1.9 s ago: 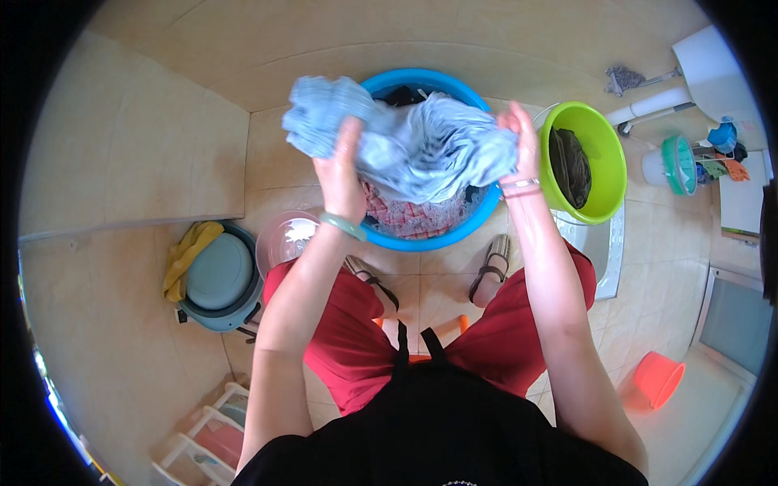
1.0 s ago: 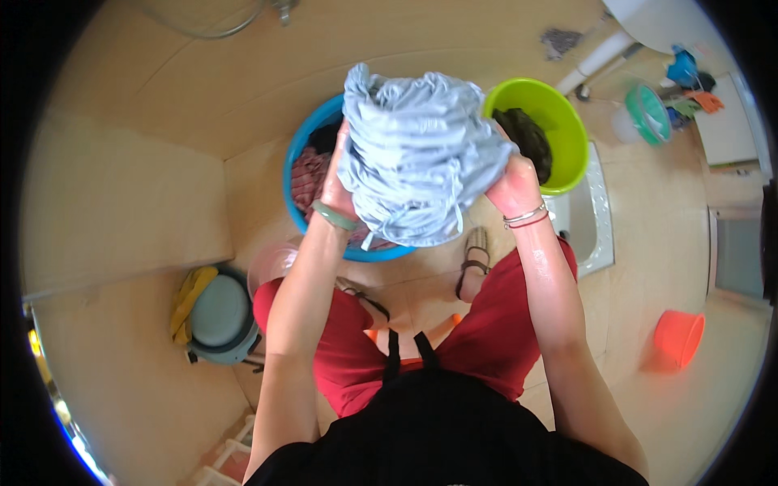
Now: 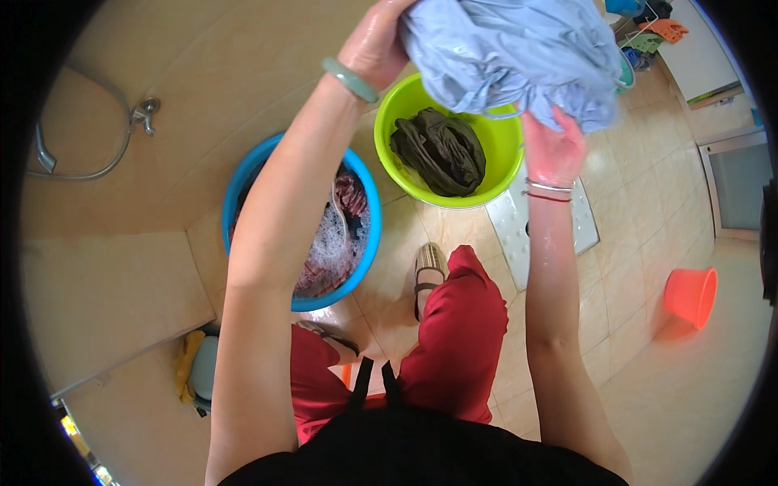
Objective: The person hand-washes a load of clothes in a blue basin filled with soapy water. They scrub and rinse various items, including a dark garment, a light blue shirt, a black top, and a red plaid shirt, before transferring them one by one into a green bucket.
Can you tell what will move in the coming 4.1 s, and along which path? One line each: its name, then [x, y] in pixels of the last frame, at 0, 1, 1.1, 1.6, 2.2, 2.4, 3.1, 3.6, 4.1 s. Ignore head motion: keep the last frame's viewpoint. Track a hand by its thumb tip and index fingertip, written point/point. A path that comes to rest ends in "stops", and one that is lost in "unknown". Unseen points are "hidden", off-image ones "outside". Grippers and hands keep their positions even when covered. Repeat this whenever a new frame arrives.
light blue garment: [511, 51] [448, 129] [455, 135] [445, 141] stops
small plain black garment: hidden hidden hidden [295, 234] [307, 218] [287, 210] [260, 220] [284, 208] [299, 211]
left hand: outside [428, 173]/[434, 130] [434, 175]/[438, 137] [319, 204]/[303, 174] [303, 221]/[287, 205] [273, 213]/[282, 208] [251, 210]/[266, 195] [260, 206]/[272, 200] [282, 211]/[280, 203]
right hand: [554, 114]/[561, 90] [435, 191]/[436, 143] [441, 189]/[441, 146] [321, 208]/[308, 174] [311, 203]/[299, 190] [297, 192]/[287, 183] [247, 253]/[243, 241] [297, 182]/[301, 177] [317, 194]/[306, 184]

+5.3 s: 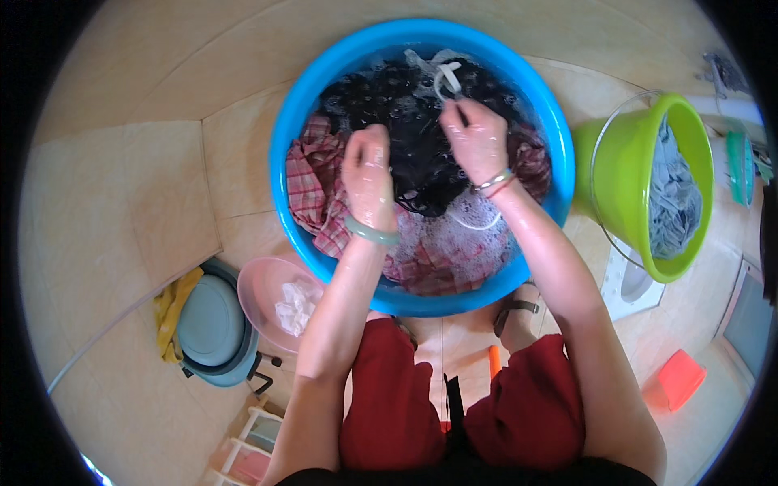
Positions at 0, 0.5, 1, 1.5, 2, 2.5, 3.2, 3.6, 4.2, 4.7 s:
small plain black garment: [421, 164] [426, 161] [393, 153] [412, 160] [417, 178] [421, 174] [436, 212] [423, 157] [651, 142] [677, 147]
left hand: [377, 129]/[386, 130] [399, 173]/[412, 126] [333, 148]/[386, 130] [375, 154]/[406, 135] [360, 150]/[412, 133] [440, 187]/[442, 169] [451, 216]/[455, 208] [379, 171]/[377, 148] [621, 156]/[588, 76] [666, 221]/[683, 179]
right hand: [441, 108]/[451, 114] [454, 153]/[439, 140] [426, 185]/[396, 162] [463, 137]/[458, 104] [414, 208]/[414, 172] [458, 139]/[421, 127] [432, 159]/[410, 158] [489, 114]/[445, 105] [670, 175]/[670, 101] [671, 160]/[682, 148]

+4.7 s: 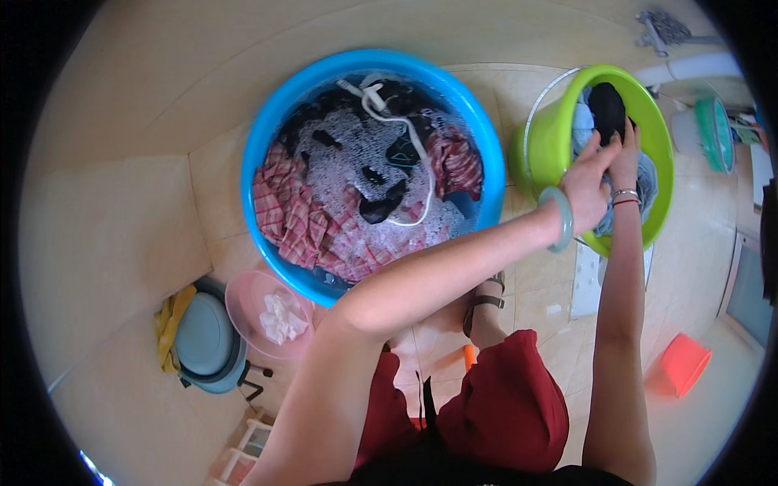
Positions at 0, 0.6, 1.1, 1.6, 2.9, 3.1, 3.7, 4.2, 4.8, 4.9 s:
black garment with teal pattern: [395, 156] [376, 182] [316, 128] [329, 149] [304, 181] [314, 182] [333, 157] [312, 182] [295, 187] [301, 189]
left hand: [602, 188]/[613, 141] [364, 200]/[367, 173] [236, 159]/[240, 114] [283, 172]/[273, 146] [285, 158]/[305, 132] [294, 154]/[308, 138] [316, 178]/[306, 157] [280, 150]/[315, 137] [266, 152]/[285, 123] [278, 158]/[296, 133]
right hand: [614, 130]/[625, 115] [392, 187]/[382, 154] [387, 136]/[384, 126] [364, 142]/[380, 114] [292, 229]/[284, 215] [293, 194]/[298, 182] [358, 169]/[361, 135] [323, 208]/[296, 195] [278, 240]/[274, 227] [280, 227]/[285, 212]

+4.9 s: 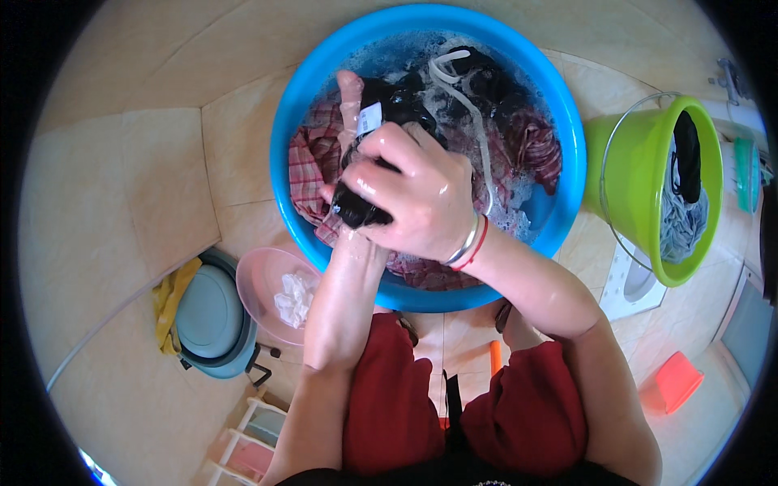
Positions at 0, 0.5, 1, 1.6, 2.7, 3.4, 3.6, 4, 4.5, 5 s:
black garment with teal pattern: [379, 152] [425, 149] [388, 136] [423, 139] [421, 112] [443, 77] [433, 110] [426, 109] [420, 107] [460, 114]
left hand: [348, 106]/[376, 78] [350, 128]/[377, 114] [310, 161]/[298, 130] [396, 117]/[367, 93] [333, 71]/[350, 88] outside/[436, 2] [442, 157]/[422, 67] [428, 161]/[428, 107] [424, 142]/[425, 108] [390, 123]/[438, 126]
right hand: [348, 200]/[363, 181] [449, 83]/[466, 86] [453, 157]/[463, 147] [475, 113]/[476, 96] [513, 69]/[499, 56] [476, 52]/outside [453, 121]/[445, 95] [434, 140]/[434, 118] [434, 137]/[439, 114] [499, 140]/[546, 96]

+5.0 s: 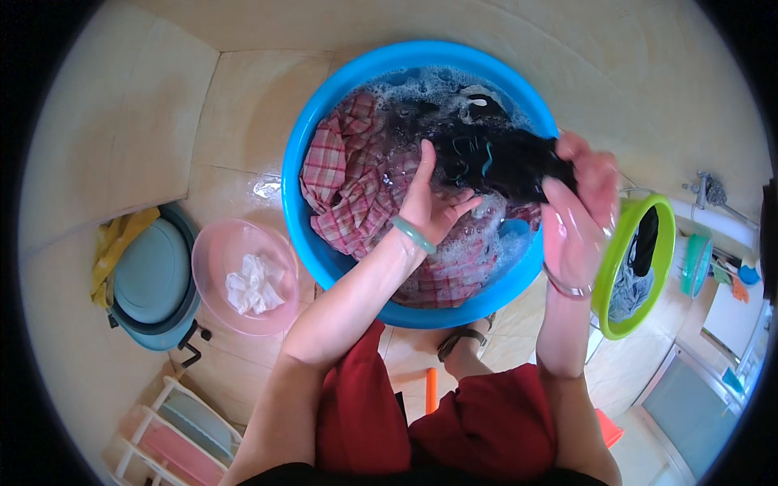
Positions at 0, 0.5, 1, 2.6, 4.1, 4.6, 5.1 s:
black garment with teal pattern: [498, 160] [551, 165] [513, 231] [497, 230] [510, 235] [481, 249] [465, 244]
left hand: [426, 144]/[452, 161] [458, 186]/[471, 186] [473, 201]/[523, 202] [490, 194]/[524, 185] [507, 266]/[527, 256] [484, 321]/[494, 310] [467, 297]/[481, 289]
right hand: [544, 193]/[588, 177] [657, 154]/[681, 127] [496, 181]/[474, 187] [579, 202]/[513, 143] [512, 199]/[490, 181] [461, 203]/[471, 228] [434, 207]/[441, 225]

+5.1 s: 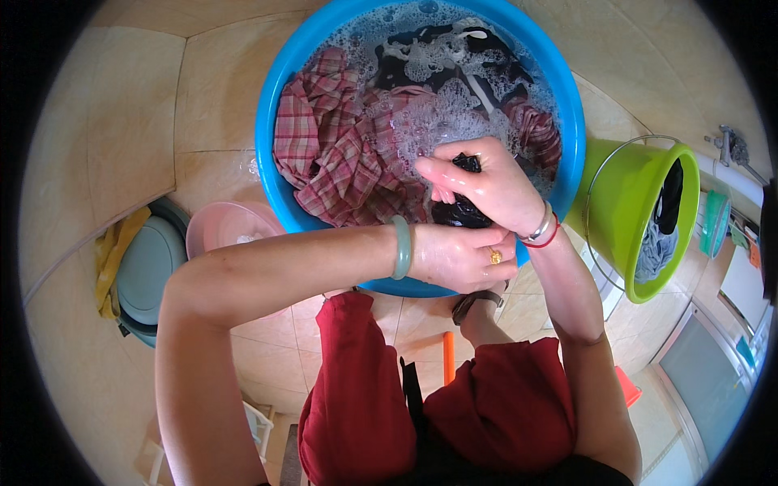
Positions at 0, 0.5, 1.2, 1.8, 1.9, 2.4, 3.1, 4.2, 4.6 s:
black garment with teal pattern: [464, 207] [470, 164] [536, 180] [661, 226] [653, 223] [659, 225] stops
red plaid shirt: [340, 152] [340, 152] [340, 152] [340, 152] [340, 152] [340, 152] [354, 162] [400, 132] [457, 128]
left hand: [473, 265]/[489, 256] [432, 141]/[433, 130] [506, 138]/[512, 127] [651, 234]/[680, 210] [649, 218]/[671, 198] [399, 228]/[423, 185] [401, 164]/[407, 143] [330, 114]/[311, 102] [436, 205]/[457, 194]
right hand: [421, 167]/[433, 187] [517, 123]/[493, 114] [577, 225]/[594, 149] [644, 256]/[673, 236] [637, 255]/[671, 241] [455, 218]/[469, 164] [467, 150]/[469, 145] [448, 159]/[461, 115] [448, 115]/[452, 97]

